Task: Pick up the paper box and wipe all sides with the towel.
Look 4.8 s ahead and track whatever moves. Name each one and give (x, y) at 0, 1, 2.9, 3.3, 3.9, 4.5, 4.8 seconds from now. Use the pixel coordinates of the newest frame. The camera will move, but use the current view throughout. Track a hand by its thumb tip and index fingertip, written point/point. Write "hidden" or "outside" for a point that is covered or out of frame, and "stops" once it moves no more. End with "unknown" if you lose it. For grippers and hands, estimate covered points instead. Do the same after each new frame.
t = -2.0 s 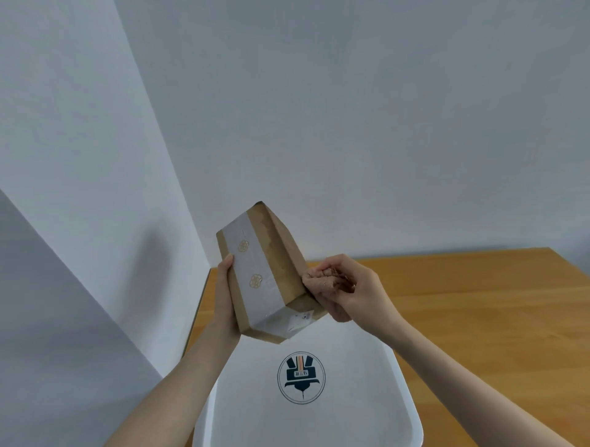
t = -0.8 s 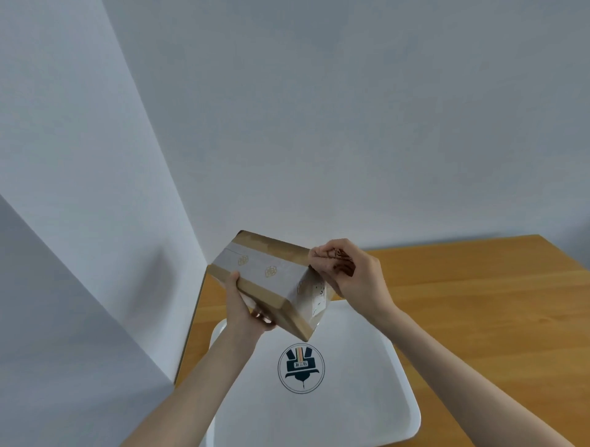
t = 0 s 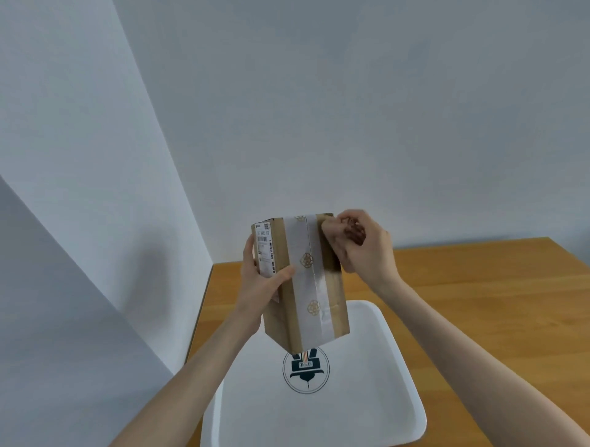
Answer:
brown cardboard box: (301, 279) (301, 299) hidden hidden (375, 294) (400, 299) (409, 279)
small pink towel: (339, 241) (366, 263) (367, 243) (402, 271) (484, 381) (480, 393) (480, 393)
left hand: (299, 265)/(258, 231) (305, 337)/(339, 304) unknown
right hand: (342, 235)/(337, 220) (356, 260)/(342, 247) (370, 241)/(355, 226) (402, 283)/(392, 255) (472, 363)/(475, 356) (464, 300)/(458, 287) (429, 270)/(421, 241)

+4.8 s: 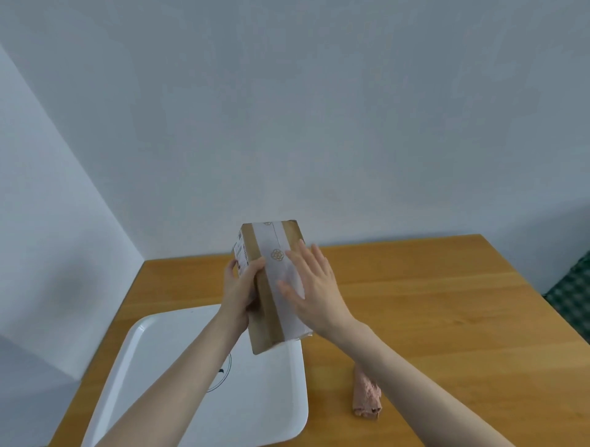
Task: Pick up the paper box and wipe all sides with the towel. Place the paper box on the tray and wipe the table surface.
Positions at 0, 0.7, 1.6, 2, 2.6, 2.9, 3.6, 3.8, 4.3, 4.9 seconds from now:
brown cardboard box: (273, 284) (259, 283) (151, 350) (147, 363) (151, 368) (156, 368) (157, 368) (157, 369) (148, 371) (148, 371)
small pink towel: (367, 393) (367, 393) (367, 393) (367, 393) (367, 393) (367, 393) (367, 393) (367, 393) (367, 393) (366, 379)
left hand: (269, 259)/(248, 256) (236, 274)/(240, 269) (130, 349)/(134, 317) (128, 366)/(129, 327) (130, 377)/(133, 335) (135, 375)/(138, 335) (136, 378)/(136, 335) (143, 374)/(134, 330) (213, 338)/(209, 302) (323, 350)/(328, 326)
right hand: (279, 277)/(285, 246) (243, 283)/(278, 247) (130, 356)/(165, 325) (132, 373)/(161, 339) (137, 383)/(165, 346) (141, 382)/(170, 344) (145, 382)/(168, 346) (143, 382)/(171, 345) (253, 345)/(262, 332) (363, 355)/(376, 362)

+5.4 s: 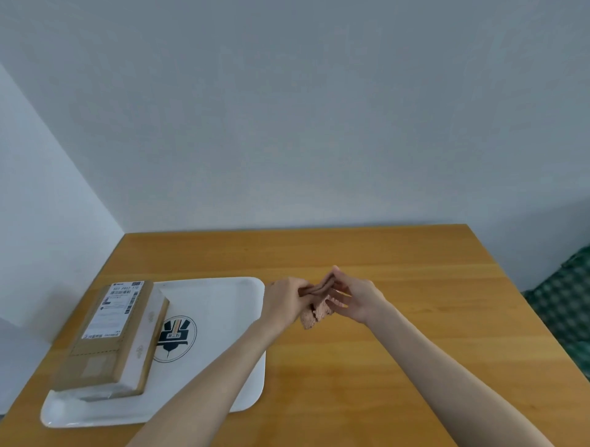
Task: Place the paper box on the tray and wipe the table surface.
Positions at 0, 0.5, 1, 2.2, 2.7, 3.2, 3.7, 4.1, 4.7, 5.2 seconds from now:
small pink towel: (319, 300) (325, 293) (324, 300) (305, 380) (300, 411) (291, 442) (290, 406) (289, 430) (297, 326) (289, 264)
left hand: (320, 292)/(311, 299) (309, 285)/(317, 284) (288, 289)/(300, 287) (277, 399)/(293, 396) (257, 415)/(291, 408) outside (249, 429)/(280, 413) outside/(277, 432) (273, 348)/(286, 326) (271, 282)/(279, 266)
right hand: (328, 270)/(328, 279) (346, 289)/(334, 279) (361, 288)/(345, 289) (331, 386)/(313, 365) (333, 446)/(302, 410) outside (314, 440)/(300, 397) outside/(315, 435) (307, 353)/(307, 320) (299, 281)/(298, 259)

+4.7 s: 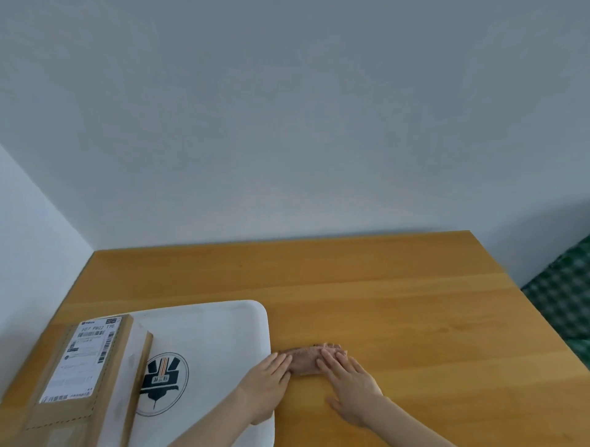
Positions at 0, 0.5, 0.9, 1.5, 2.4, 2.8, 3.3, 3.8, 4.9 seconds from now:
small pink towel: (308, 359) (291, 283) (289, 248) (315, 243) (339, 289) (350, 342) (360, 411) (363, 446) outside
left hand: (282, 387)/(295, 359) (273, 305)/(280, 285) (268, 264)/(276, 250) (293, 255)/(307, 245) (315, 304)/(330, 295) (321, 366)/(339, 350) (324, 441)/(345, 419) outside outside
right hand: (321, 391)/(318, 350) (304, 302)/(300, 276) (299, 264)/(296, 245) (328, 256)/(325, 238) (359, 309)/(349, 286) (375, 367)/(362, 336) outside/(374, 403) outside/(362, 443) outside

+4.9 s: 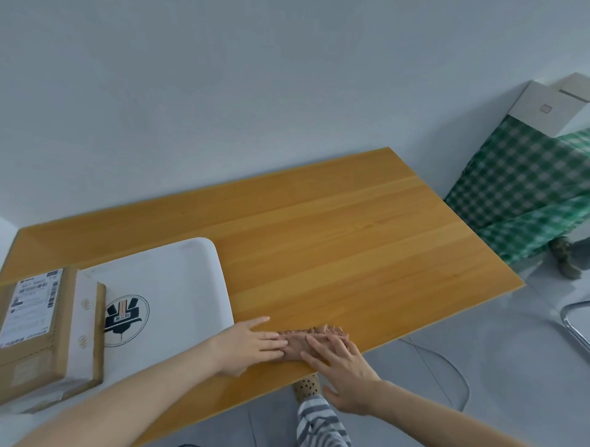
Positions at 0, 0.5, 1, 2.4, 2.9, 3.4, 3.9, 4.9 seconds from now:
small pink towel: (302, 345) (291, 349) (334, 328) (312, 194) (297, 179) (296, 176) (321, 167) (282, 171)
left hand: (255, 357)/(288, 344) (244, 350)/(277, 345) (291, 327)/(321, 326) (295, 208)/(307, 193) (282, 191)/(290, 177) (282, 192)/(287, 173) (310, 181)/(313, 164) (269, 185)/(272, 171)
right hand: (319, 394)/(306, 360) (307, 401)/(296, 364) (352, 364)/(342, 339) (324, 205)/(314, 192) (308, 189)/(298, 177) (308, 184)/(298, 173) (334, 174)/(325, 164) (292, 183)/(284, 169)

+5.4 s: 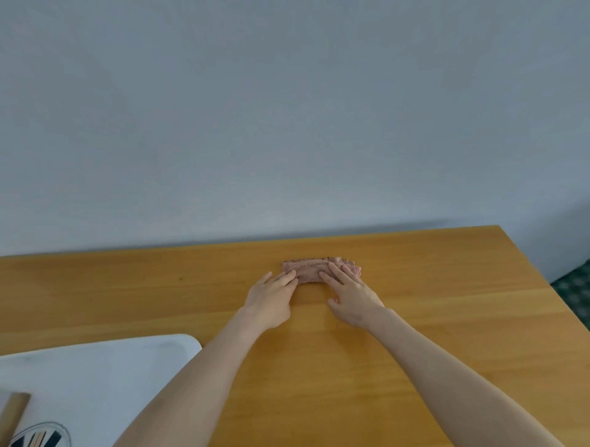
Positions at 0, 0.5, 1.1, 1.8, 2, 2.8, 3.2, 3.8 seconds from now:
small pink towel: (313, 271) (293, 314) (278, 395) (260, 393) (249, 358) outside (248, 387) outside
left hand: (284, 294)/(299, 267) (257, 342)/(276, 309) outside/(257, 395) outside/(233, 415) (205, 390)/(228, 349) outside (209, 414)/(230, 400) outside
right hand: (328, 295)/(320, 266) (308, 346)/(301, 307) outside/(289, 407) outside/(276, 399) (263, 393)/(257, 350) outside (265, 438)/(261, 386) outside

